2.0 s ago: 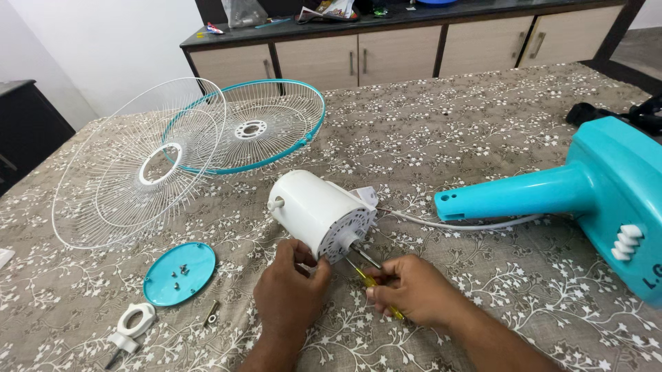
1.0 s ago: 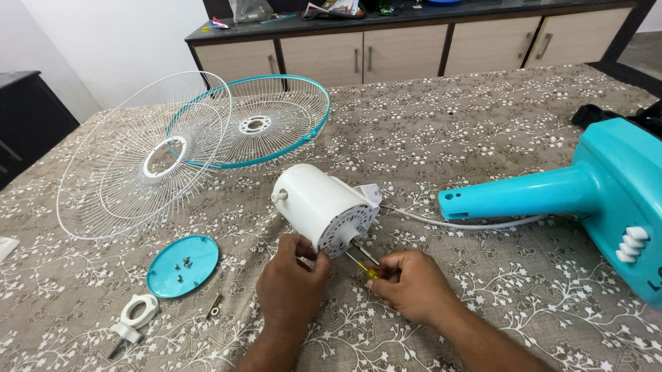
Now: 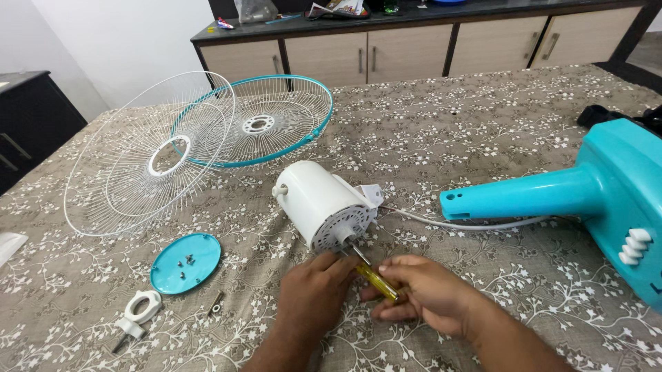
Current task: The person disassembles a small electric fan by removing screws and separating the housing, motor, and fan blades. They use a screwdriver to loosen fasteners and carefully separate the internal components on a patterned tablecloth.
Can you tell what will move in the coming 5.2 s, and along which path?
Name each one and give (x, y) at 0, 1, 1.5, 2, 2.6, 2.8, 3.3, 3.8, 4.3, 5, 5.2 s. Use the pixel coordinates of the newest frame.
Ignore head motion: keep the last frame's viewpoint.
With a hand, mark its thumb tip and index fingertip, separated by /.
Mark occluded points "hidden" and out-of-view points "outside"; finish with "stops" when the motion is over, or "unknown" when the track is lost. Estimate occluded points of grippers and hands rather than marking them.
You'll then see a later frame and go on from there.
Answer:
yellow-handled screwdriver: (373, 278) (370, 283) (370, 286) (370, 286) (365, 285) (360, 284) stops
left hand: (355, 273)/(358, 258) (356, 276)/(354, 270) (359, 277)/(358, 265) (363, 277)/(356, 269) (358, 278)/(354, 267) (354, 278)/(344, 275) (360, 282)/(359, 268) (358, 282)/(350, 276) (358, 282)/(346, 282) stops
right hand: (385, 266)/(379, 275) (396, 276)/(367, 283) (382, 285)/(374, 287) (385, 283)/(371, 288) (373, 274)/(372, 286) (379, 289)/(367, 288) (375, 283)/(371, 281) (378, 282)/(367, 281) (381, 286)/(371, 278) stops

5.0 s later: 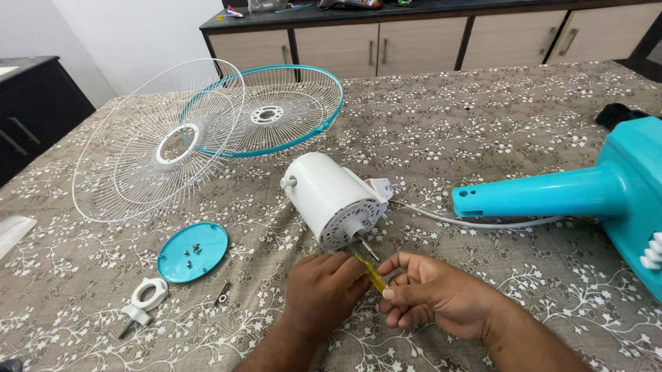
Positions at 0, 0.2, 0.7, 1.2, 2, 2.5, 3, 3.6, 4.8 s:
yellow-handled screwdriver: (373, 276) (373, 276) (372, 275) (379, 276) (379, 274) (377, 273) (378, 278) (399, 261) (419, 236)
white fan motor housing with cord: (327, 193) (327, 193) (327, 193) (327, 193) (327, 193) (327, 193) (327, 193) (327, 196) (305, 190)
white perforated motor cover: (351, 223) (351, 223) (351, 223) (351, 223) (351, 223) (351, 223) (351, 223) (350, 223) (305, 220)
left hand: (371, 277)/(357, 275) (371, 278)/(356, 277) (370, 276)/(357, 272) (371, 275)/(364, 270) (374, 286)/(378, 271) (373, 285)/(375, 269) (370, 282)/(362, 268) (349, 255)/(339, 248) (302, 240)/(291, 241)
right hand: (388, 287)/(382, 272) (388, 287)/(382, 272) (389, 286)/(383, 272) (397, 263)/(382, 277) (385, 268)/(385, 265) (385, 267)/(381, 269) (375, 280)/(386, 262) (394, 269)/(401, 257) (418, 242)/(423, 236)

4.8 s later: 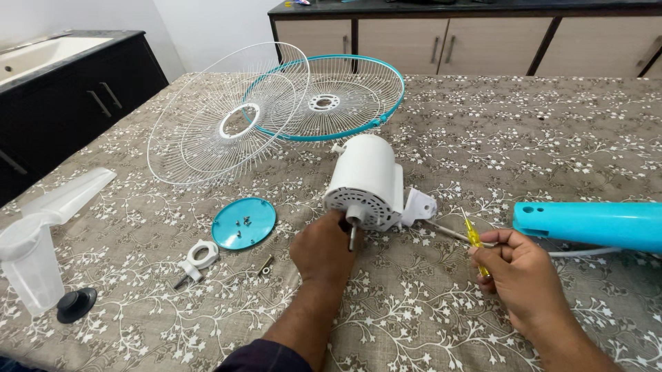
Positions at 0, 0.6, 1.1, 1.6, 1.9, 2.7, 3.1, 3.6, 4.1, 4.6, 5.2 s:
yellow-handled screwdriver: (475, 242) (473, 244) (470, 246) (457, 246) (448, 245) (460, 242) (492, 230) (504, 233) (494, 210) (480, 177) (480, 177)
white fan motor housing with cord: (363, 178) (361, 178) (361, 179) (358, 177) (358, 177) (358, 177) (363, 175) (381, 177) (378, 181) (376, 170) (374, 179)
white perforated motor cover: (358, 208) (352, 208) (351, 208) (349, 207) (349, 207) (349, 207) (353, 205) (394, 210) stops
small metal screw: hidden hidden hidden (213, 248) (220, 243) (239, 230) stops
left hand: (354, 225)/(343, 224) (354, 227)/(338, 219) (341, 234)/(334, 230) (224, 253)/(217, 250) (227, 248)/(222, 247) (304, 261)/(297, 235) (368, 225)/(373, 231) (412, 231)/(390, 250) (373, 221)/(363, 202) (373, 216)/(367, 202) (375, 217)/(352, 215)
right hand: (474, 248)/(479, 243) (470, 253)/(475, 247) (466, 256)/(472, 249) (459, 259)/(465, 249) (454, 256)/(462, 250) (456, 256)/(463, 249) (474, 248)/(486, 241) (474, 250)/(491, 249) (429, 251)/(447, 226) (395, 211)/(413, 183) (424, 203)/(427, 193)

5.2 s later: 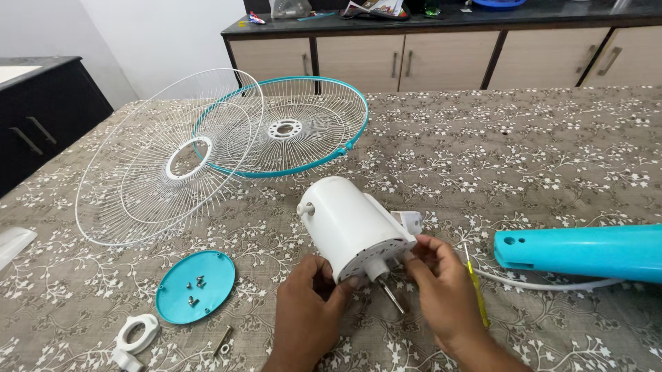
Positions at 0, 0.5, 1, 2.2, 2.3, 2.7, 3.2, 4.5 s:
white fan motor housing with cord: (350, 225) (348, 222) (354, 227) (355, 214) (350, 212) (345, 217) (354, 217) (376, 227)
white perforated motor cover: (375, 261) (369, 254) (381, 254) (350, 246) (341, 244) (361, 246) (367, 247) (422, 248)
left hand: (355, 282)/(328, 283) (340, 265)/(330, 269) (363, 281)/(341, 278) (347, 266)/(330, 256) (345, 263)/(327, 253) (360, 268)/(339, 269) (372, 274)/(349, 272) (364, 279)/(325, 231)
right hand: (408, 255)/(410, 240) (403, 266)/(394, 266) (384, 273)/(385, 264) (395, 269)/(397, 268) (389, 273)/(389, 271) (389, 269)/(394, 263) (392, 266)/(393, 260) (425, 242)/(406, 258)

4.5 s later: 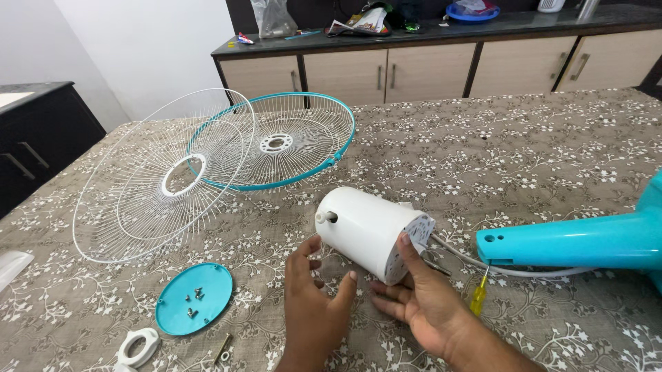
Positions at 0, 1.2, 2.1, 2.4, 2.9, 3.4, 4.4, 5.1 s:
white fan motor housing with cord: (365, 230) (335, 245) (322, 248) (323, 247) (335, 265) (339, 262) (347, 240) (356, 227)
white perforated motor cover: (410, 249) (395, 257) (394, 256) (411, 249) (447, 212) (466, 206) stops
left hand: (352, 278)/(315, 236) (320, 252)/(283, 222) (299, 245)/(270, 224) (291, 241)/(269, 225) (280, 240)/(279, 225) (282, 240)/(284, 226) (347, 284)/(306, 217) (332, 263)/(319, 232)
right hand: (408, 242)/(394, 258) (378, 302)/(384, 238) (385, 301)/(393, 230) (389, 289)/(416, 220) (423, 247)/(468, 202) (452, 232)/(460, 212) (400, 263)/(404, 239) (397, 286)/(420, 262)

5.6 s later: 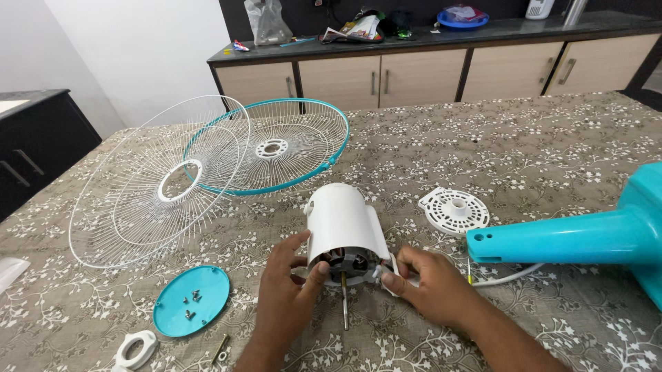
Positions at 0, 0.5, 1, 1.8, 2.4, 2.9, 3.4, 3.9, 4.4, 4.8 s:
white fan motor housing with cord: (344, 228) (336, 231) (340, 232) (384, 234) (372, 245) (364, 242) (358, 270) (360, 282) (360, 288) (359, 303)
left hand: (323, 262)/(309, 233) (340, 287)/(310, 308) (318, 275)/(321, 288) (344, 284)/(338, 299) (346, 284)/(345, 287) (374, 327)/(382, 324) (318, 262)/(299, 269) (324, 278)/(324, 311) (331, 318)/(339, 355) (335, 345)/outside
right hand: (381, 279)/(409, 282) (368, 327)/(396, 294) (389, 272)/(389, 257) (384, 298)/(439, 196) (378, 307)/(417, 204) (396, 289)/(386, 215) (392, 280)/(371, 240) (381, 289)/(375, 235) (363, 354)/(346, 252) (360, 357)/(337, 268)

